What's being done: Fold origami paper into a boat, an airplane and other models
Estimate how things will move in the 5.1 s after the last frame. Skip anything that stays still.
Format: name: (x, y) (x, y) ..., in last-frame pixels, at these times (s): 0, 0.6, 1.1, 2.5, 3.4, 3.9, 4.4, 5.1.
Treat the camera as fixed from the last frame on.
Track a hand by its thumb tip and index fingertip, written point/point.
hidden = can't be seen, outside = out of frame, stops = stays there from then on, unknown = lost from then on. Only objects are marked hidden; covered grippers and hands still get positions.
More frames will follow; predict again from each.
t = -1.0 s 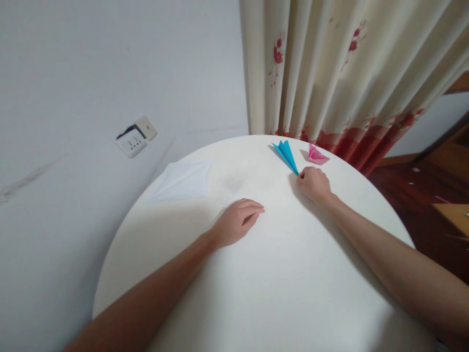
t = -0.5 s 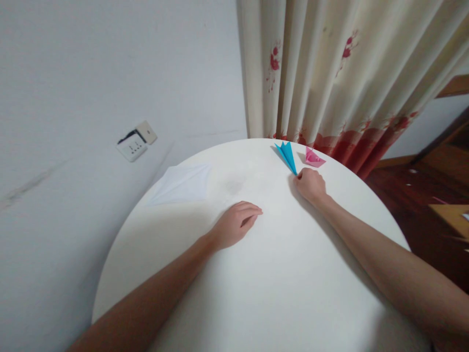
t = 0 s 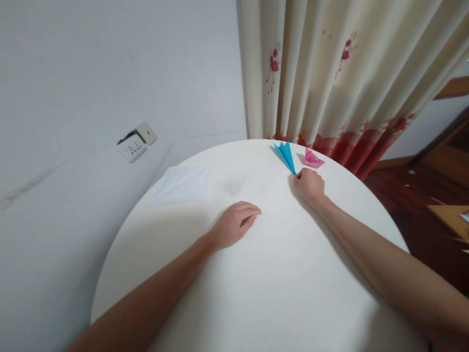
white origami paper: (180, 186) (180, 186) (200, 188) (255, 222) (255, 224) (252, 220) (251, 217) (248, 217)
left hand: (256, 216)/(264, 216) (235, 202)/(239, 192) (242, 210)/(234, 195) (243, 210)/(239, 191) (247, 215)/(257, 205) (248, 216)/(250, 193) (250, 218)/(252, 198) (246, 217)/(249, 198)
right hand: (299, 178)/(299, 179) (269, 194)/(271, 202) (269, 195)/(271, 202) (258, 214)/(258, 194) (266, 202)/(263, 188) (260, 226)/(254, 196) (255, 224)/(262, 196) (256, 222)/(256, 195)

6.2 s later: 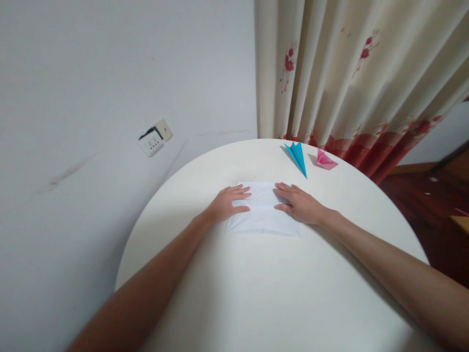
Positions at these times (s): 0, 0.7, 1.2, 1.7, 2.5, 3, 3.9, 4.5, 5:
white origami paper: (263, 208) (263, 197) (265, 200) (267, 211) (260, 218) (262, 220) (271, 216) (266, 212) (265, 211)
left hand: (250, 209)/(252, 196) (245, 189)/(251, 189) (253, 193)/(255, 195) (260, 196)/(253, 206) (265, 201)/(262, 206) (264, 200)/(259, 212) (267, 209)/(263, 215) stops
right hand: (275, 207)/(272, 191) (288, 183)/(281, 186) (280, 190)/(280, 200) (273, 193)/(274, 194) (267, 206)/(267, 194) (267, 200)/(274, 214) (275, 189)/(277, 207) (267, 207)/(268, 213) (268, 202)/(271, 211)

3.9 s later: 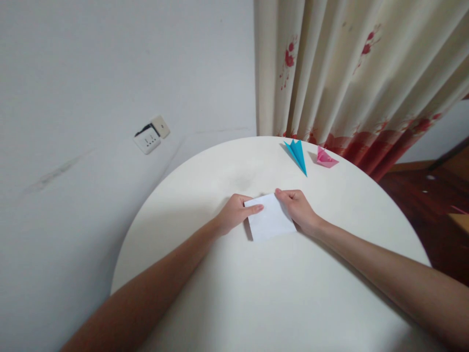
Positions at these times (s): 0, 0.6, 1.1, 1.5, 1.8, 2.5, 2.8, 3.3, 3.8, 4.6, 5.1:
white origami paper: (270, 216) (265, 211) (264, 211) (262, 200) (262, 198) (263, 195) (262, 193) (262, 195) (264, 199) (267, 205) (267, 205)
left hand: (266, 208)/(261, 215) (263, 207)/(262, 211) (263, 206)/(261, 212) (258, 195)/(259, 203) (259, 195)/(259, 203) (264, 199)/(260, 206) (266, 204)/(262, 206) (266, 207)/(262, 205) (268, 212)/(263, 210) (261, 197)/(252, 187) (261, 199)/(256, 193)
right hand: (275, 189)/(276, 207) (266, 207)/(267, 213) (267, 202)/(270, 210) (264, 207)/(269, 204) (266, 201)/(268, 199) (265, 202)/(266, 205) (262, 206)/(268, 217) (271, 193)/(279, 206) (274, 189)/(273, 197) (270, 196)/(268, 198) (271, 195)/(269, 198)

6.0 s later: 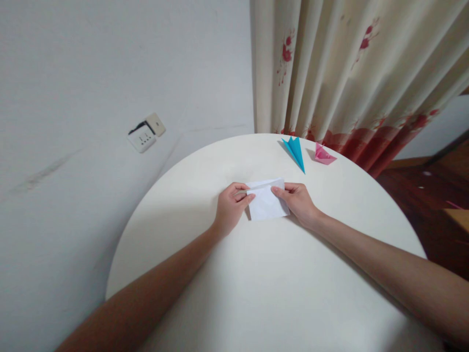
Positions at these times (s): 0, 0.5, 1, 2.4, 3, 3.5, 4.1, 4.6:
white origami paper: (267, 199) (266, 199) (266, 199) (266, 201) (266, 202) (266, 214) (265, 220) (265, 221)
left hand: (257, 195)/(248, 191) (255, 194)/(245, 187) (254, 193)/(248, 188) (256, 196)/(260, 188) (260, 202)/(261, 195) (259, 198)/(263, 197) (263, 200)/(264, 199) (263, 199)/(265, 196)
right hand: (271, 188)/(270, 193) (271, 188)/(271, 193) (271, 188)/(272, 194) (269, 190)/(270, 195) (271, 188)/(269, 195) (267, 193)/(269, 203) (266, 197)/(275, 210) (267, 196)/(269, 207)

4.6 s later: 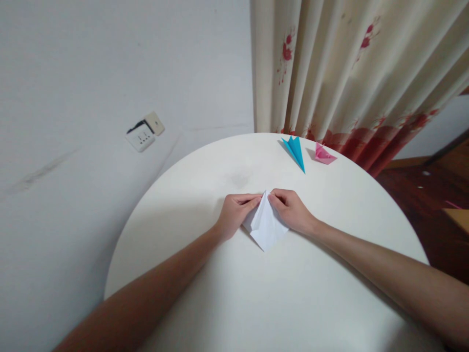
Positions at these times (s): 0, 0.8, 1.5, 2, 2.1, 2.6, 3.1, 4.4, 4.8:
white origami paper: (265, 221) (264, 224) (265, 224) (264, 226) (265, 226) (265, 228) stops
right hand: (267, 197)/(269, 208) (265, 199)/(274, 211) (265, 200)/(273, 212) (265, 201)/(268, 212) (265, 202)/(267, 212) (263, 203)/(266, 213) stops

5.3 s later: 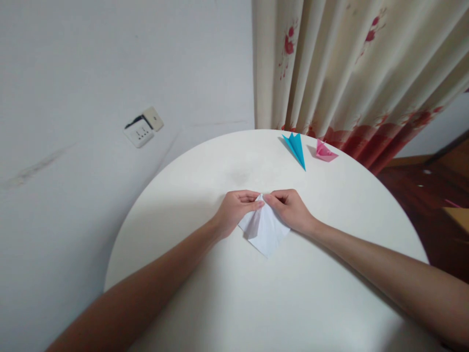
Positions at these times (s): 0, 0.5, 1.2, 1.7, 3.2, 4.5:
white origami paper: (265, 225) (255, 197) (260, 193) (261, 197) (261, 198) (261, 202)
left hand: (267, 204)/(263, 199) (246, 184)/(242, 181) (261, 191)/(261, 193) (252, 184)/(252, 191) (258, 190)/(261, 195) (261, 194)/(259, 200)
right hand: (262, 196)/(270, 211) (258, 202)/(273, 176) (262, 197)/(270, 182) (260, 207)/(260, 199) (273, 192)/(264, 186) (261, 206)/(261, 203)

